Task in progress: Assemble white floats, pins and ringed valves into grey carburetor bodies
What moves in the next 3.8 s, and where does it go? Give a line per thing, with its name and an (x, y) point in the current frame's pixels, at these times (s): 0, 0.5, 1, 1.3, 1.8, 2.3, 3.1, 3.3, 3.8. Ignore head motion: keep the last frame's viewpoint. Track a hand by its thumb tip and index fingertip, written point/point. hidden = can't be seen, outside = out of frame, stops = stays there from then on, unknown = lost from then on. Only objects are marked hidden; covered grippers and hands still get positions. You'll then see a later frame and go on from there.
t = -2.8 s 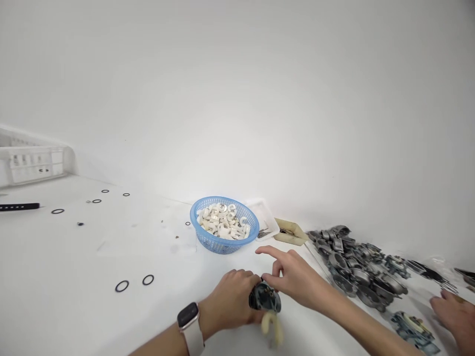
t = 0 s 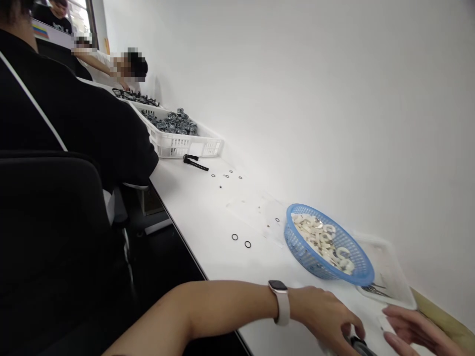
grey carburetor body: (361, 347) (350, 347) (353, 355) outside outside outside outside outside outside
white plastic float: hidden hidden (365, 354) (364, 354) (362, 352) (366, 350) (375, 352) (373, 354) (378, 354)
left hand: outside/(356, 346) outside outside/(362, 349) outside/(366, 347) outside/(366, 351) outside/(374, 348) outside/(377, 355) outside outside/(382, 355)

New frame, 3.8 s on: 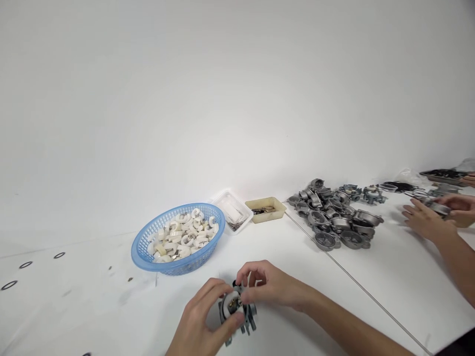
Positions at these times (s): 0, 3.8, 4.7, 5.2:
grey carburetor body: (239, 311) (376, 195) stops
black ringed valve: (235, 284) (235, 284) (238, 295) (237, 282)
left hand: (242, 307)/(236, 297) (223, 297)/(229, 284) (205, 283)/(210, 273) (217, 292)/(222, 288)

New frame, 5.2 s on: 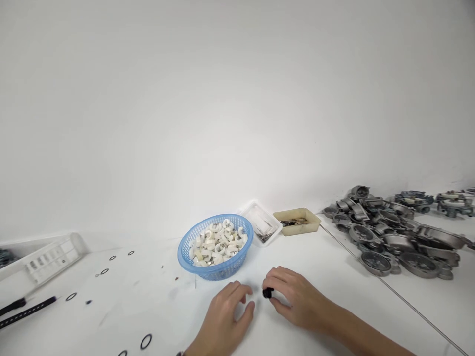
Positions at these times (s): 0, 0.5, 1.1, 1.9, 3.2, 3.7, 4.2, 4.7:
black ringed valve: (267, 293) (266, 301) (262, 304) (260, 301) (265, 306) (261, 301) (259, 303) (262, 310)
left hand: (248, 300)/(253, 297) (257, 318)/(262, 307) (260, 322)/(262, 312) (261, 308)/(263, 317) (263, 302)/(265, 316) (256, 308)/(263, 307) (257, 310)/(261, 305) (256, 318)/(257, 319)
right hand: (276, 297)/(266, 297) (270, 307)/(270, 304) (265, 311)/(265, 308) (266, 304)/(256, 293) (271, 307)/(263, 308) (263, 306)/(257, 301) (265, 308)/(256, 301) (266, 326)/(259, 319)

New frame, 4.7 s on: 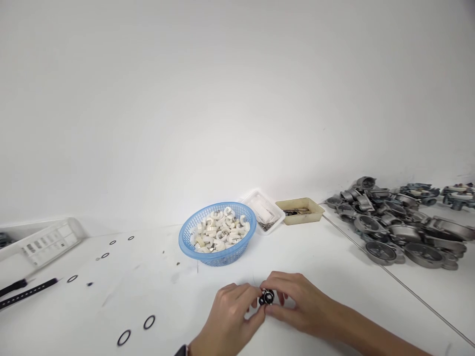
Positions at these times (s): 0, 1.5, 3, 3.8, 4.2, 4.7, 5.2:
black ringed valve: (266, 297) (273, 306) (267, 300) (271, 297) (269, 295) (266, 299) (267, 294)
left hand: (260, 303)/(261, 304) (266, 312)/(260, 332) (252, 297)/(252, 299) (263, 299)/(261, 301) (264, 294)/(267, 304) (263, 293)/(263, 308) (262, 286)/(262, 303)
right hand: (269, 311)/(263, 305) (265, 317)/(280, 318) (272, 300)/(261, 296) (272, 298)/(276, 299) (270, 304)/(275, 299) (272, 303)/(264, 302) (275, 296)/(265, 294)

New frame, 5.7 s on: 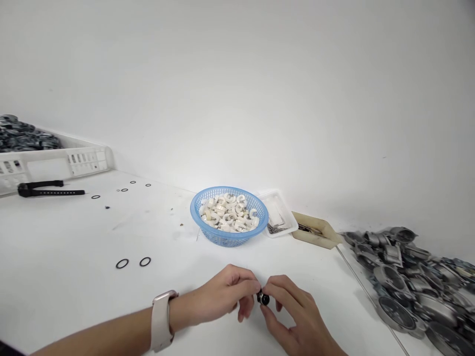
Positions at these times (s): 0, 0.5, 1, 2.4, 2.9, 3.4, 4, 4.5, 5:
black ringed valve: (263, 298) (268, 287) (264, 298) hidden hidden hidden (267, 302) stops
grey carburetor body: hidden hidden (36, 120) (36, 120) (124, 195) (157, 180) hidden outside outside
left hand: (262, 283)/(258, 304) (265, 292)/(270, 293) (266, 318)/(269, 285) (200, 220)/(200, 221) (129, 198)/(124, 191) (159, 186)/(158, 177) (280, 248)/(286, 258) (282, 252)/(292, 276) (269, 232)/(260, 218)
right hand: (272, 302)/(262, 294) (275, 295)/(266, 277) (276, 300)/(264, 290) unknown

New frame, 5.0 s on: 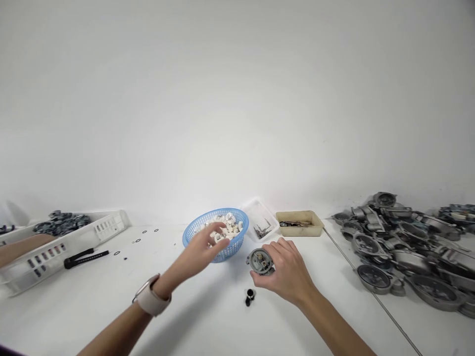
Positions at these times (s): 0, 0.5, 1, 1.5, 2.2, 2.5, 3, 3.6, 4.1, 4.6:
grey carburetor body: (260, 262) (262, 276) (266, 273) (263, 268) (236, 258) (233, 261) (196, 262) (159, 274) (170, 282) (169, 281)
white plastic float: hidden hidden (224, 231) (256, 256) (259, 266) (259, 266) (247, 280) (247, 290) (254, 288) (255, 289)
left hand: (228, 237)/(227, 228) (212, 233)/(212, 229) (228, 233)/(224, 234) (257, 257)/(255, 256) (265, 289)/(263, 276) (263, 291)/(260, 278) (246, 308)/(248, 291) (248, 319)/(252, 282) (256, 317)/(258, 290) (255, 315)/(261, 291)
right hand: (259, 268)/(262, 260) (260, 285)/(259, 272) (266, 287)/(256, 259) (262, 270)/(260, 257) (263, 264)/(265, 270) (264, 268)/(265, 272) (248, 291)/(245, 273) (267, 248)/(267, 243) (252, 235)/(256, 234) (255, 231)/(258, 228)

